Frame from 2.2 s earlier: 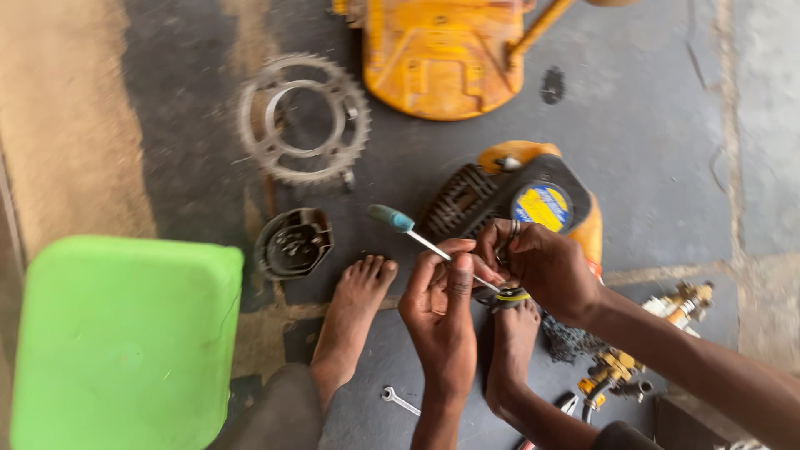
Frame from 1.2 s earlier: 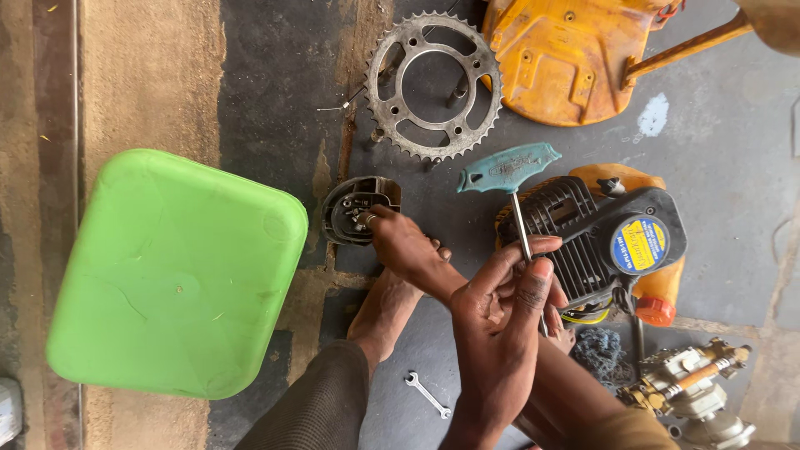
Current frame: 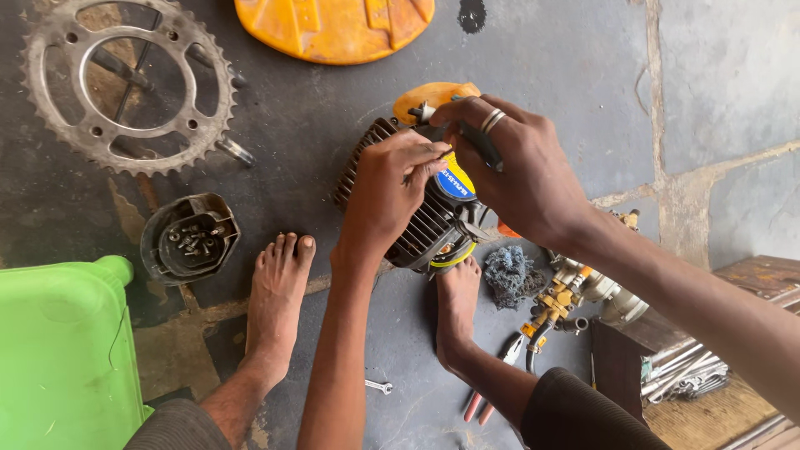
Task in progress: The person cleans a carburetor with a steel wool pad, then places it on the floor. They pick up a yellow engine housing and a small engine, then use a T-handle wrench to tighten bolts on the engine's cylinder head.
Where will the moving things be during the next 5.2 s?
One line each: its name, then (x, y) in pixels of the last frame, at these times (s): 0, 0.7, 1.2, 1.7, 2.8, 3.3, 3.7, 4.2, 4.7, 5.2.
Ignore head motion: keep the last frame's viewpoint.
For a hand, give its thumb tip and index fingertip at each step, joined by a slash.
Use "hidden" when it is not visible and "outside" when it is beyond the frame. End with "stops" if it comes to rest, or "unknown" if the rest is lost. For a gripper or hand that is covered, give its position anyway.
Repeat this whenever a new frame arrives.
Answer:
teal T-handle wrench: (470, 135) (444, 153) (412, 152) (400, 144) (420, 158) (449, 175) (434, 172) (447, 151) (457, 150) (473, 150)
left hand: (439, 161)/(445, 141) (424, 165)/(428, 148) (438, 163)/(434, 140) (422, 166)/(418, 160) (419, 171)/(428, 157) (426, 175)/(423, 167) (402, 171)/(391, 152) (404, 172)/(408, 158) (403, 173)/(407, 157) (411, 172)/(412, 152)
right hand: (454, 144)/(441, 120) (465, 187)/(461, 111) (488, 183)/(479, 131) (482, 190)/(474, 136) (479, 202)/(467, 158) (446, 199)/(442, 150) (434, 185)/(416, 162) (421, 169)/(421, 156) (424, 169)/(422, 160) (431, 170)/(426, 159)

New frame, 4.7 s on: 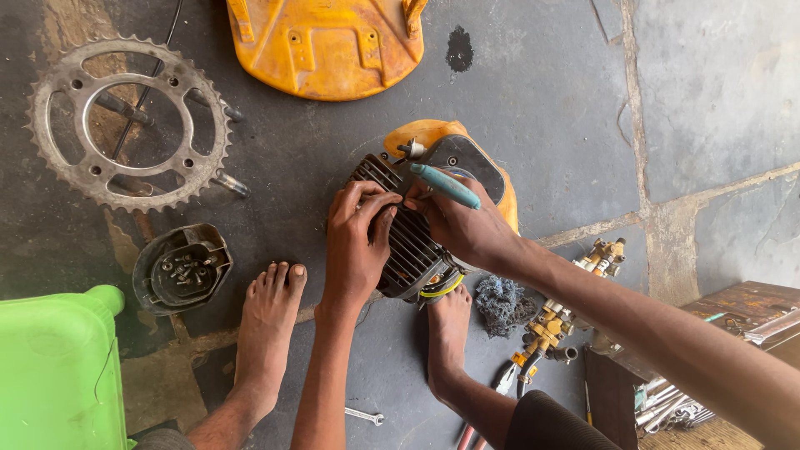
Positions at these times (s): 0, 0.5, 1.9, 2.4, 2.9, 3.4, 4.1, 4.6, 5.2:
teal T-handle wrench: (444, 188) (459, 188) (505, 177) (540, 150) (553, 146) (568, 208) (508, 260) (480, 263) hidden
left hand: (392, 209)/(396, 194) (400, 208)/(400, 189) (173, 279)/(166, 285) (314, 220)/(302, 208) (488, 197)/(427, 144) (451, 263)/(482, 197) (441, 306)/(475, 215) (449, 302)/(466, 223) (458, 300)/(459, 223)
right hand: (412, 206)/(410, 197) (419, 206)/(414, 195) (442, 216)/(441, 205) (498, 176)/(486, 162) (538, 146)/(531, 140) (560, 209)/(557, 198) (502, 268)/(499, 252) (481, 272)/(486, 257) (459, 285)/(447, 268)

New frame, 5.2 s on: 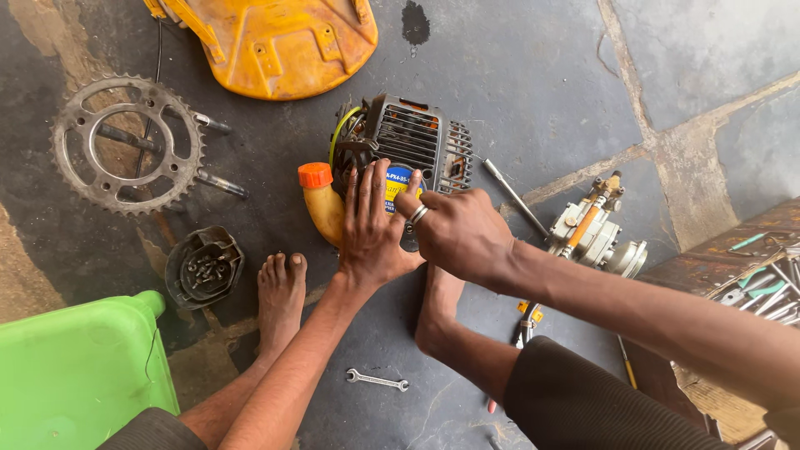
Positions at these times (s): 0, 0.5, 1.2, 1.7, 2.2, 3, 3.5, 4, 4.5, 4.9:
teal T-handle wrench: hidden hidden (394, 220) (415, 237) (413, 233) (412, 243) (414, 217) (416, 225) (421, 229) (425, 231)
left hand: (439, 245)/(418, 168) (408, 217)/(425, 173) (416, 239)/(407, 189) (408, 236)/(411, 231) (424, 235)/(411, 227) (419, 237)/(410, 232) (401, 237)/(413, 225) (418, 233)/(409, 230) (399, 237)/(409, 228) (419, 231)/(411, 228)
right hand: (427, 224)/(409, 209) (421, 254)/(407, 248) (426, 287)/(398, 263) (444, 246)/(407, 222) (438, 249)/(414, 202) (429, 224)/(420, 172) (438, 242)/(396, 226) (423, 248)/(425, 204) (443, 241)/(410, 233) (466, 203)/(436, 178)

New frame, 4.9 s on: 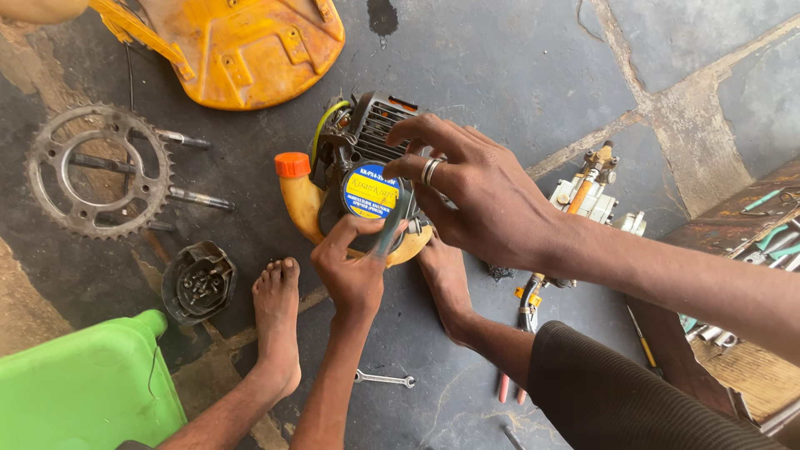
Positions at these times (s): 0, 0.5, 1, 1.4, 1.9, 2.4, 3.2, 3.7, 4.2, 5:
teal T-handle wrench: (392, 225) (398, 218) (391, 215) (388, 224) (384, 223) (377, 231) (378, 266) (245, 292) (131, 309) (140, 310)
left hand: (394, 225)/(384, 223) (381, 228)/(396, 208) (400, 224)/(386, 210) (382, 231)/(401, 214) (406, 219)/(394, 220) (386, 226)/(392, 210) (387, 235)/(382, 225) (323, 243)/(318, 241) (200, 276)/(190, 283) (202, 284)/(193, 292)
right hand: (425, 192)/(388, 168) (429, 194)/(396, 166) (405, 228)/(390, 183) (411, 220)/(367, 198) (405, 247)/(383, 177) (421, 208)/(381, 180) (422, 225)/(408, 201) (423, 222)/(405, 203) (412, 238)/(390, 221) (421, 233)/(401, 216)

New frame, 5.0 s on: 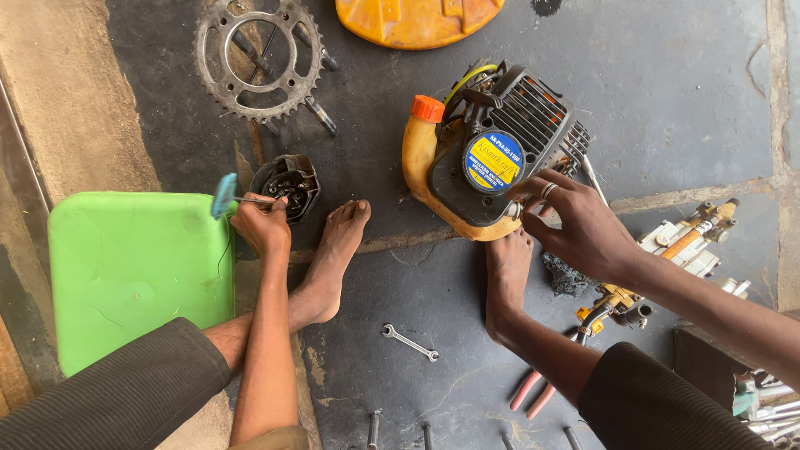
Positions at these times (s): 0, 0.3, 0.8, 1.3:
teal T-handle wrench: (229, 196) (251, 185) (681, 117) (599, 186)
left hand: (285, 195)/(276, 198) (317, 175)/(309, 178) (524, 172)/(512, 135) (511, 163)/(491, 119)
right hand: (521, 219)/(506, 196) (526, 206)/(516, 172) (661, 115)/(644, 99) (602, 204)/(585, 177)

